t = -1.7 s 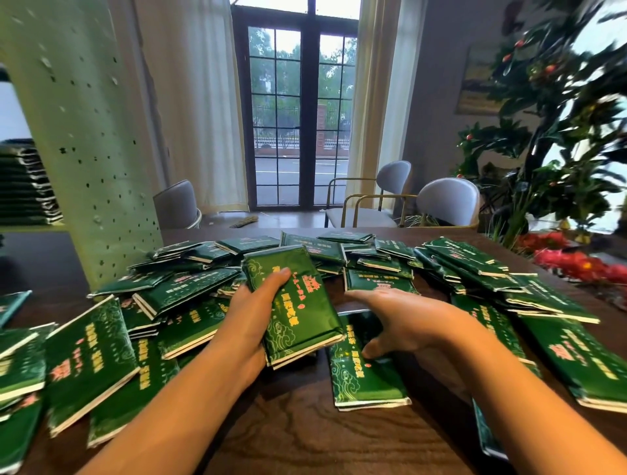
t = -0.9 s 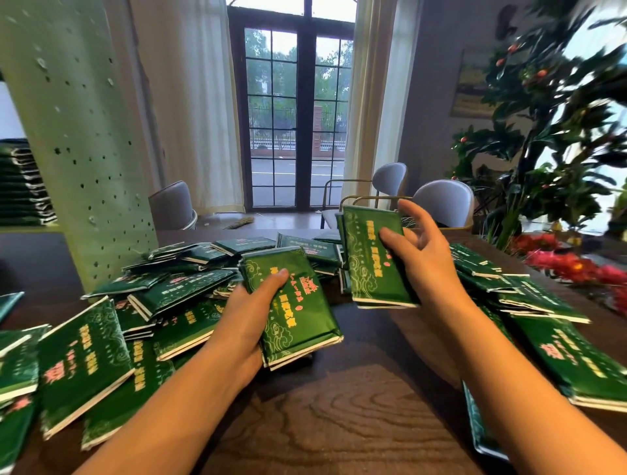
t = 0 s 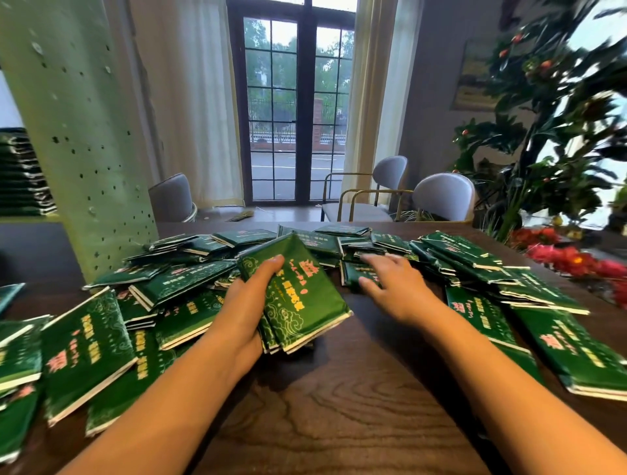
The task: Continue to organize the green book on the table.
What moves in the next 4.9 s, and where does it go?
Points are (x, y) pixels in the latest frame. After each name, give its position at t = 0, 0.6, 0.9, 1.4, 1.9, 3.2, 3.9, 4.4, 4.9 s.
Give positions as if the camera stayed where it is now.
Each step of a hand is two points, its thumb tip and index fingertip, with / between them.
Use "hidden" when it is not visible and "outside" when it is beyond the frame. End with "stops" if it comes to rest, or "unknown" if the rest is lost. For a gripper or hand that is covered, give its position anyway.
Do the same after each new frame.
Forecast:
stack of green booklets: (289, 297) (287, 296) (288, 297) (289, 298) (283, 301) (322, 314) (359, 340) (338, 322) (296, 293)
green booklet: (364, 275) (359, 287) (359, 273) (367, 263) (303, 295) (322, 311) (355, 335) (335, 318) (296, 290)
green booklet: (480, 315) (480, 315) (480, 315) (480, 315) (480, 315) (480, 315) (485, 321) (428, 321) (354, 294)
green booklet: (517, 362) (517, 362) (517, 362) (517, 362) (517, 362) (517, 362) (526, 409) (457, 425) (384, 372)
green booklet: (570, 350) (570, 350) (570, 350) (570, 350) (570, 350) (570, 350) (614, 372) (523, 362) (456, 335)
left hand: (288, 259)/(291, 269) (285, 258)/(293, 268) (286, 257)/(292, 267) (290, 258)/(288, 267) (254, 238)/(259, 259) (342, 286)/(336, 273) (373, 311)/(380, 327) (348, 291)/(353, 298) (303, 264)/(300, 264)
right hand: (359, 278)/(361, 252) (351, 294)/(362, 278) (362, 260)/(366, 264) (363, 236)/(352, 253) (309, 272)/(304, 262) (341, 284)/(348, 241) (465, 337)/(491, 299) (406, 339)/(422, 308) (352, 307)/(368, 296)

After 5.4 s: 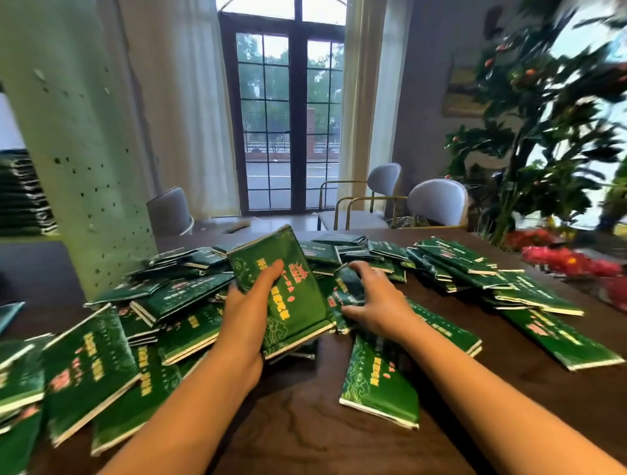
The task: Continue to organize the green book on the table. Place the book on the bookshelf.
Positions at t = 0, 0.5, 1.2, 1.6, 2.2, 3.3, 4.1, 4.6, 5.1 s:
stack of green booklets: (284, 292) (281, 289) (265, 290) (280, 284) (217, 392) (188, 345) outside outside outside
green booklet: (345, 292) (343, 241) (280, 273) (289, 280) (195, 462) (137, 395) outside outside outside
left hand: (284, 262)/(276, 265) (281, 255)/(262, 263) (262, 247)/(229, 255) (291, 259)/(257, 248) (234, 388)/(202, 319) (158, 279)/(163, 286) outside outside outside
right hand: (339, 307)/(346, 264) (349, 261)/(348, 230) (280, 305)/(277, 259) (311, 259)/(302, 234) (226, 337)/(230, 291) (165, 281)/(174, 276) outside outside outside

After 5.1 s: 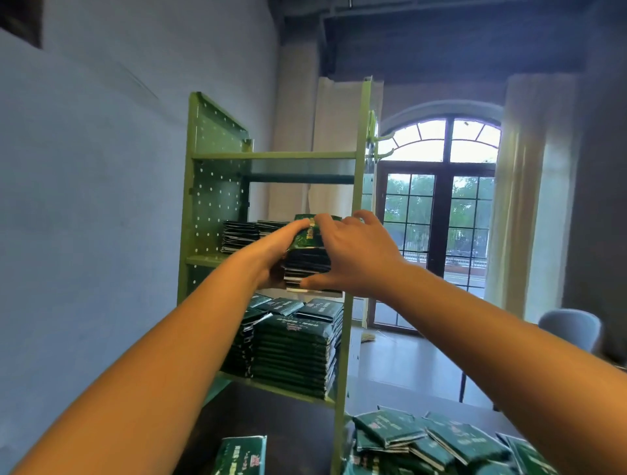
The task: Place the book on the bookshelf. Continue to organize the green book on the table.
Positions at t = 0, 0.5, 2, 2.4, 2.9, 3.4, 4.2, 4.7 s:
left hand: (316, 222)/(320, 255) (270, 243)/(269, 270) (270, 262)/(271, 271) (270, 261)/(272, 269) (323, 293)/(321, 275) outside outside outside
right hand: (295, 282)/(313, 226) (290, 289)/(295, 226) (305, 257)/(309, 223) (288, 261)/(290, 238) (366, 338)/(364, 313) outside/(491, 449) outside outside

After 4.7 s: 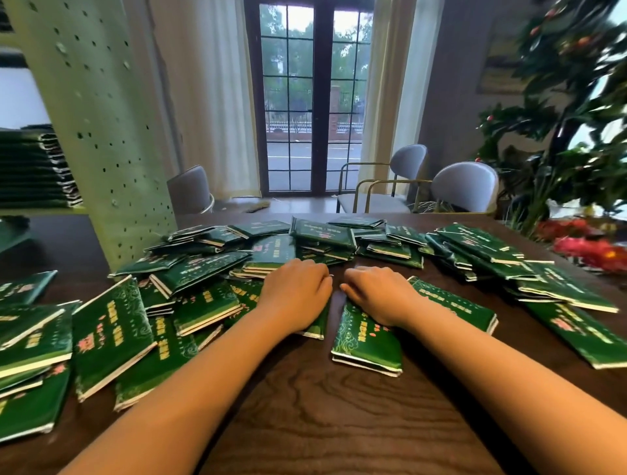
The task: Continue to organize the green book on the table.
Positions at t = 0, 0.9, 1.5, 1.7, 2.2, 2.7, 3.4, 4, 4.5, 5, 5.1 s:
green booklet: (368, 338) (346, 295) (337, 289) (339, 293) (337, 283) (342, 283) (420, 276) (405, 277) (351, 274) (333, 273) (329, 273)
green booklet: (456, 307) (456, 307) (428, 315) (407, 300) (389, 281) (364, 286) (432, 277) (418, 278) (360, 274) (338, 274) (334, 274)
green booklet: hidden hidden hidden hidden hidden hidden hidden (431, 243) (396, 254) (386, 265) (386, 269)
green booklet: hidden hidden hidden hidden hidden hidden hidden hidden (519, 311) (487, 308) (487, 308)
green booklet: (578, 333) (578, 333) (578, 333) (578, 333) (578, 333) (578, 333) (578, 333) (513, 333) (447, 348) stops
left hand: (333, 270)/(328, 274) (332, 278)/(340, 276) (330, 284)/(333, 271) (330, 286)/(333, 269) (331, 273)/(336, 257) (357, 277)/(348, 259) (387, 265)/(398, 255) (370, 264)/(382, 255) (329, 265)/(338, 258) (312, 260)/(318, 257) (310, 260)/(314, 257)
right hand: (337, 283)/(348, 286) (398, 273)/(398, 261) (389, 295)/(393, 254) (381, 264)/(375, 233) (369, 251)/(362, 222) (359, 234)/(345, 226) (499, 251)/(511, 250) (423, 268)/(443, 267) (412, 257)/(420, 258) (390, 284)/(398, 259) (390, 283)/(395, 266)

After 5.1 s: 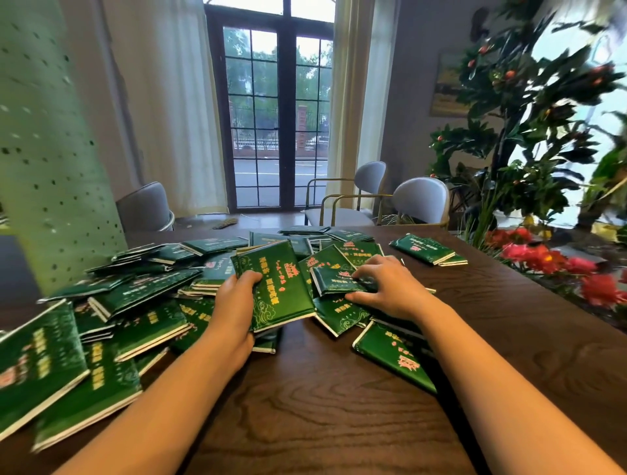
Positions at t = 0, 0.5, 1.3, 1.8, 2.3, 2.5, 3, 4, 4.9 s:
green booklet: (275, 286) (278, 286) (283, 286) (275, 283) (262, 277) (265, 280) (266, 295) (258, 287) (259, 285)
green booklet: (340, 280) (329, 258) (283, 285) (275, 281) (262, 275) (265, 278) hidden hidden hidden
green booklet: (339, 312) (339, 312) (339, 312) (334, 314) (337, 266) (338, 245) (271, 278) (251, 272) (255, 271)
green booklet: (326, 261) (326, 261) (326, 261) (326, 261) hidden hidden hidden (323, 266) (325, 309)
left hand: (262, 274)/(268, 271) (264, 272)/(256, 260) (274, 279)/(275, 276) (269, 261)/(277, 267) (256, 259)/(260, 264) (257, 269)/(254, 269) (251, 257)/(250, 261) (248, 260)/(237, 265) (252, 260)/(240, 259)
right hand: (343, 293)/(350, 276) (336, 237)/(330, 242) (331, 253)/(316, 235) (341, 307)/(341, 261) (353, 259)/(360, 244) (347, 255)/(347, 225) (280, 291)/(280, 247) (341, 262)/(345, 250) (326, 286)/(309, 272)

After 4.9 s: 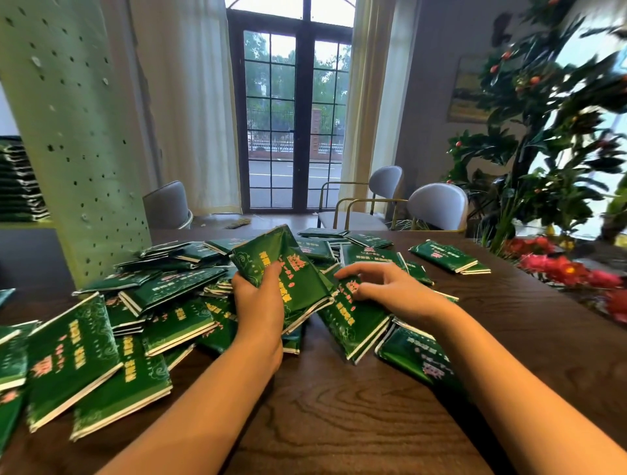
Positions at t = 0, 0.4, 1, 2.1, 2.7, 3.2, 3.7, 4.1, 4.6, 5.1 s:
green booklet: (284, 286) (290, 286) (301, 292) (320, 311) (321, 311) (304, 298) (307, 300) (314, 303) (316, 293) (299, 286)
green booklet: (351, 313) (370, 241) (313, 285) (323, 307) (325, 308) (317, 302) hidden hidden hidden hidden
green booklet: (428, 318) (428, 318) (428, 318) (432, 314) (411, 281) (353, 298) (346, 306) (338, 295) (318, 284) (298, 277)
green booklet: (419, 358) (419, 358) (419, 358) (419, 358) (419, 358) (419, 358) (419, 358) (419, 358) (445, 371) (394, 270)
left hand: (278, 260)/(266, 260) (282, 261)/(275, 260) (275, 253)/(294, 266) (320, 277)/(315, 278) (324, 269)/(305, 269) (331, 269)/(302, 254) (361, 290)/(305, 253) (321, 274)/(311, 268) (301, 261)/(318, 271) (292, 250)/(280, 256)
right hand: (350, 289)/(333, 275) (380, 243)/(375, 214) (322, 280)/(317, 236) (408, 305)/(430, 286) (398, 254)/(390, 235) (336, 255)/(332, 238) (356, 234)/(339, 231) (382, 316)/(370, 289) (405, 358)/(387, 286) (383, 243)/(382, 229)

